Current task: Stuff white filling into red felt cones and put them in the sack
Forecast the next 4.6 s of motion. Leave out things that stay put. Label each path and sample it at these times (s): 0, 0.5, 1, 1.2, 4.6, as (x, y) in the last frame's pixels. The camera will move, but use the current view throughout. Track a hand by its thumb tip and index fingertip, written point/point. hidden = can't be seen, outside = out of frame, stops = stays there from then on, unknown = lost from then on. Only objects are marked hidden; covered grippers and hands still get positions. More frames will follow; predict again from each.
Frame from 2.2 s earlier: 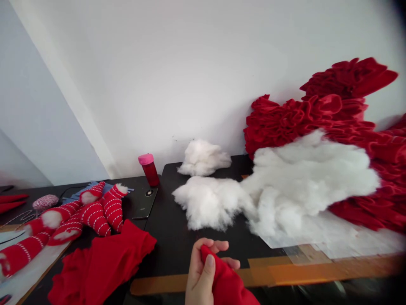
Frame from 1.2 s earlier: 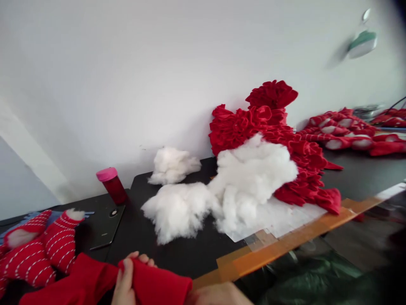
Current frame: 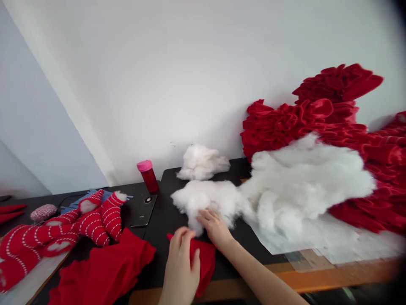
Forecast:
red felt cone: (202, 261) (196, 263) (196, 263) (196, 263) (214, 282)
small tuft of white filling: hidden (244, 201) (236, 216) (239, 213) hidden
left hand: (193, 248)/(198, 232) (206, 214)/(210, 206) (235, 216)/(240, 223) (235, 226)/(238, 216) (189, 240)/(188, 227)
right hand: (204, 222)/(193, 219) (244, 199)/(239, 196) (239, 209)/(232, 204) (243, 203)/(238, 200) unknown

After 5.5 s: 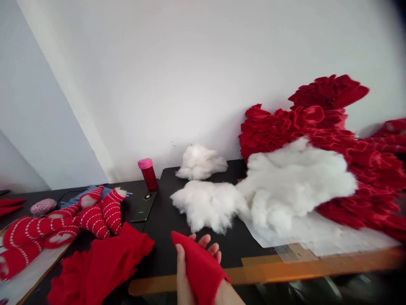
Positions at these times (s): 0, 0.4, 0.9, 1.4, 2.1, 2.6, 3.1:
red felt cone: (202, 269) (177, 250) (202, 216) (201, 217) (202, 225) (204, 232) (209, 225)
handful of white filling: hidden hidden (222, 205) (305, 207) (211, 249) (222, 261) (216, 258)
left hand: (180, 239)/(192, 235) (169, 226)/(175, 228) (201, 199)/(210, 202) (193, 197)/(204, 198) (187, 211)/(201, 208) (194, 211)/(205, 210) (206, 217)/(209, 212)
right hand: (172, 260)/(167, 243) (207, 234)/(191, 220) (208, 219)/(205, 224) (295, 210)/(299, 189) (228, 257)/(214, 252) (231, 260)/(219, 252) (219, 261)/(202, 248)

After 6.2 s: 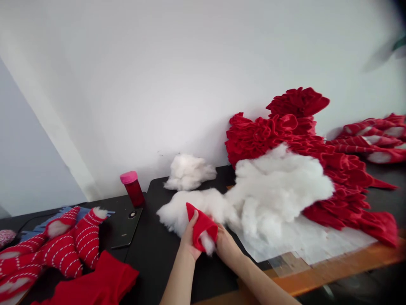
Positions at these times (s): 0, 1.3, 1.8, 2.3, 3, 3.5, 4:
red felt cone: (202, 227) (206, 258) (215, 250) (214, 249) (207, 255) (208, 254) (214, 254)
handful of white filling: (207, 243) (223, 272) (222, 282) (230, 264) (216, 278) (216, 273) (216, 267)
left hand: (197, 209)/(206, 212) (199, 234)/(214, 239) (212, 257)/(206, 250) (212, 260)/(204, 255) (193, 269)/(196, 258) (204, 272)/(202, 251) (213, 276)/(205, 254)

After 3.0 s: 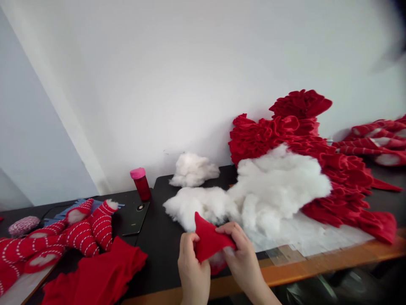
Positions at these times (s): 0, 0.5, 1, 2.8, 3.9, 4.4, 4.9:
red felt cone: (210, 240) (211, 239) (216, 240) (215, 219) (202, 247) (208, 250) (209, 253)
handful of white filling: (218, 259) (217, 255) (217, 251) (218, 239) (217, 272) hidden hidden
left hand: (197, 252)/(200, 242) (206, 254)/(206, 236) (215, 257)/(208, 240) (212, 234)/(205, 220) (193, 234)/(192, 226) (203, 244)/(192, 225) (202, 252)/(201, 226)
right hand: (228, 247)/(217, 233) (226, 253)/(215, 244) (231, 244)/(221, 230) (228, 236)/(220, 235) unknown

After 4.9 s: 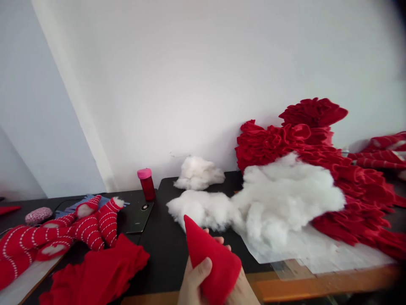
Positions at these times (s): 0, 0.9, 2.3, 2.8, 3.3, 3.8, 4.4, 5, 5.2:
red felt cone: (211, 258) (214, 257) (197, 219) (197, 220) (214, 235) (195, 225) (193, 234) (203, 239) (207, 230)
handful of white filling: hidden (221, 278) (202, 232) (205, 230) (216, 258) (203, 237) (203, 246) (213, 257) (209, 249)
wispy clump of white filling: hidden hidden hidden (238, 239) (232, 228) (240, 218) hidden hidden hidden
left hand: (205, 257)/(204, 231) (196, 247)/(205, 238) (194, 211)/(202, 210) (194, 212)/(200, 209) (214, 228)/(215, 225) (193, 214)/(196, 212) (192, 228)/(200, 231) (197, 232)/(203, 229) (211, 247)/(199, 227)
right hand: (211, 280)/(203, 258) (225, 262)/(220, 246) (211, 229)/(202, 226) (255, 228)/(254, 234) (230, 216)/(229, 218) (242, 212)/(245, 212) (204, 259)/(195, 247) (215, 237)/(214, 234) (223, 245)/(217, 232)

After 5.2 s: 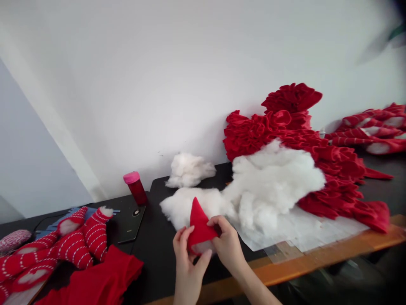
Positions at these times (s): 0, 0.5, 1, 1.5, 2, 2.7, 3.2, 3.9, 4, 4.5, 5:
red felt cone: (200, 229) (201, 235) (202, 240) (205, 244) (202, 245) (204, 249) (209, 249) (206, 247) stops
handful of white filling: (203, 248) (209, 260) (206, 261) (210, 266) (210, 266) (209, 265) (215, 265) (215, 265) (215, 265) (215, 265) (211, 264)
left hand: (205, 246)/(192, 227) (198, 251)/(192, 240) (204, 255)/(195, 236) (200, 256)/(199, 246) (200, 258)/(203, 252) (202, 263)/(200, 256) (208, 266)/(212, 264) (204, 253)/(200, 240) (203, 254)/(202, 243) (196, 258)/(198, 248) (199, 258)/(196, 240)
right hand: (217, 241)/(210, 229) (210, 246)/(206, 236) (213, 249)/(207, 235) (220, 251)/(210, 241) (213, 254)/(203, 241) (213, 241)/(209, 235) (214, 252)/(208, 244) (218, 255)/(210, 244) (217, 254)/(210, 243) (224, 252)/(215, 239) (213, 251)/(209, 239)

